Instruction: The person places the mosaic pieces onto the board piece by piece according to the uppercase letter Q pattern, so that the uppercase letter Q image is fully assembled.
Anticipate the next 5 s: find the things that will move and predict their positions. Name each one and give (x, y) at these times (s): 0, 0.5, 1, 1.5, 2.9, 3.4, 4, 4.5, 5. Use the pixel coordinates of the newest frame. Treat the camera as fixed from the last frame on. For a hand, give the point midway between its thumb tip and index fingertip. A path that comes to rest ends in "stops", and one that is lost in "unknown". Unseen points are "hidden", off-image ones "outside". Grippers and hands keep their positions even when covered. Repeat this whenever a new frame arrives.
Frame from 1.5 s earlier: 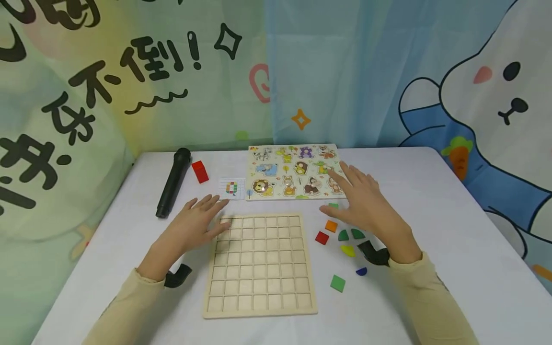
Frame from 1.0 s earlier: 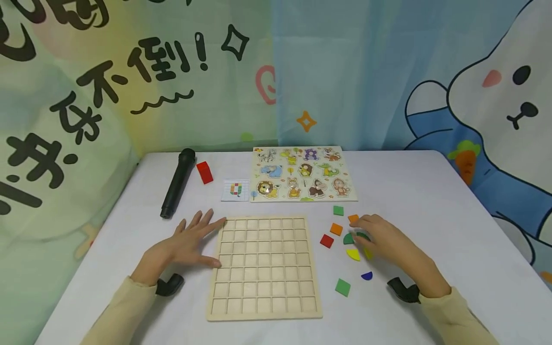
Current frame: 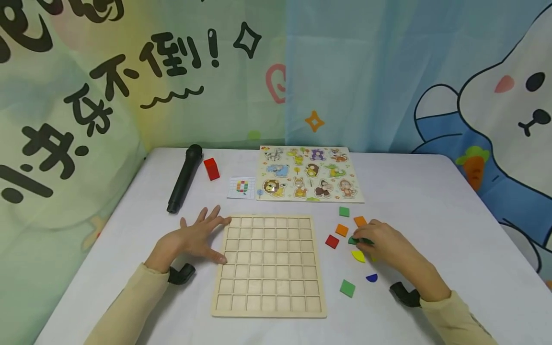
dark green quarter-circle tile: (353, 241) (344, 234) (305, 226) (269, 233) (257, 235) stops
right hand: (359, 242) (350, 235) (313, 227) (278, 234) (266, 237) (267, 235) (268, 235) (269, 235) (278, 228)

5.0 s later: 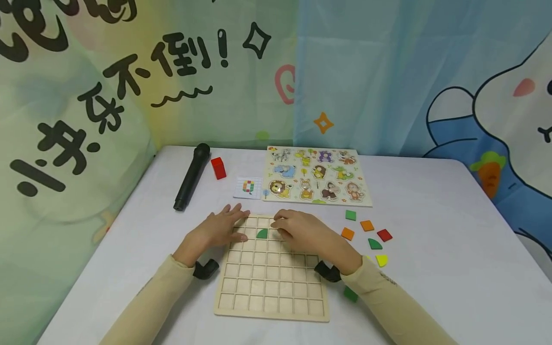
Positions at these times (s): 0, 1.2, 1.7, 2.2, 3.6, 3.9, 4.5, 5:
orange square tile: (348, 234) (348, 234) (348, 233) (347, 233) (339, 228) (328, 227) (290, 231) (265, 242)
right hand: (283, 229) (359, 216) (349, 234) (348, 235) (339, 230) (328, 230) (292, 234) (269, 243)

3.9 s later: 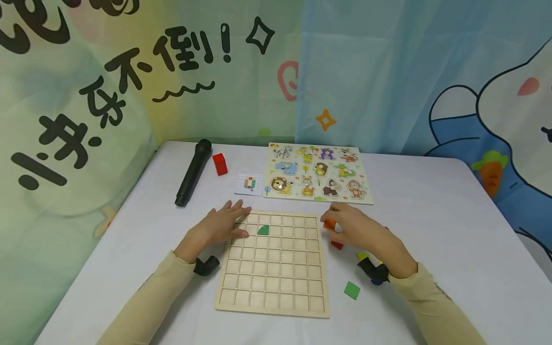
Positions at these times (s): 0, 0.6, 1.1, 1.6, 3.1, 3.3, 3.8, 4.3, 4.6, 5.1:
orange square tile: (329, 224) (292, 228) (267, 239) (261, 242) stops
right hand: (329, 227) (294, 231) (270, 240) (266, 241) (272, 243) (275, 243) (280, 246) (314, 223) (341, 210) (375, 201)

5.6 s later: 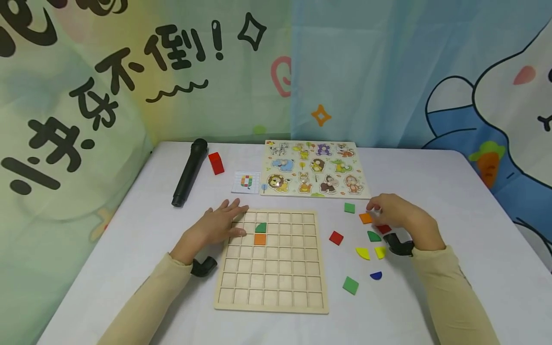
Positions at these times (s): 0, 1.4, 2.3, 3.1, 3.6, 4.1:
orange square tile: (366, 218) (364, 206) (350, 204) (309, 225) (289, 233) (264, 245)
right hand: (372, 216) (362, 208) (349, 206) (312, 227) (293, 238) (269, 246)

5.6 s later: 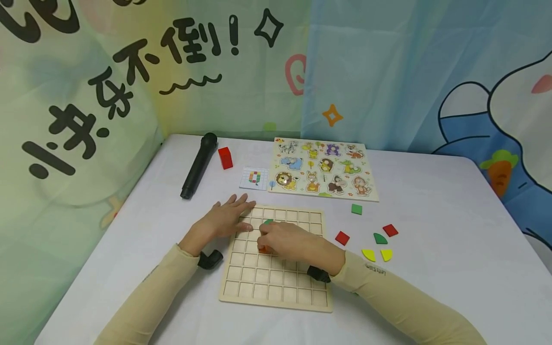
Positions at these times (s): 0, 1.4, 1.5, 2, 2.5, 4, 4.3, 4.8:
dark green quarter-circle tile: (380, 239) (380, 239) (380, 239) (380, 239) (380, 239) (376, 231) (371, 223) (366, 219)
right hand: (273, 247) (331, 224) (339, 221) (370, 206) (375, 207) (380, 230) (373, 224) (366, 215)

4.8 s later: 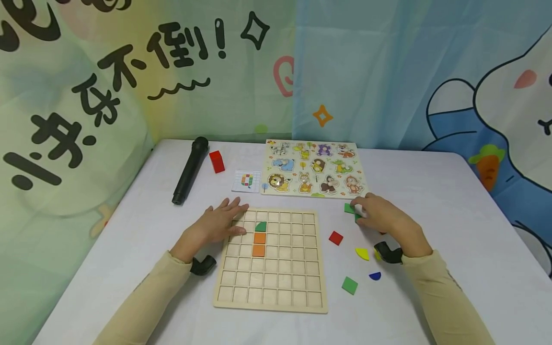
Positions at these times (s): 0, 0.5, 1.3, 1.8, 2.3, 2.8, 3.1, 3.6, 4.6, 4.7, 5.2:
light green square tile: (349, 208) (349, 209) (344, 213) (332, 211) (304, 217) (277, 224) (273, 227) stops
right hand: (358, 214) (354, 216) (347, 216) (336, 214) (307, 219) (283, 227) (278, 230) (278, 231) (285, 236) (285, 236) (294, 224)

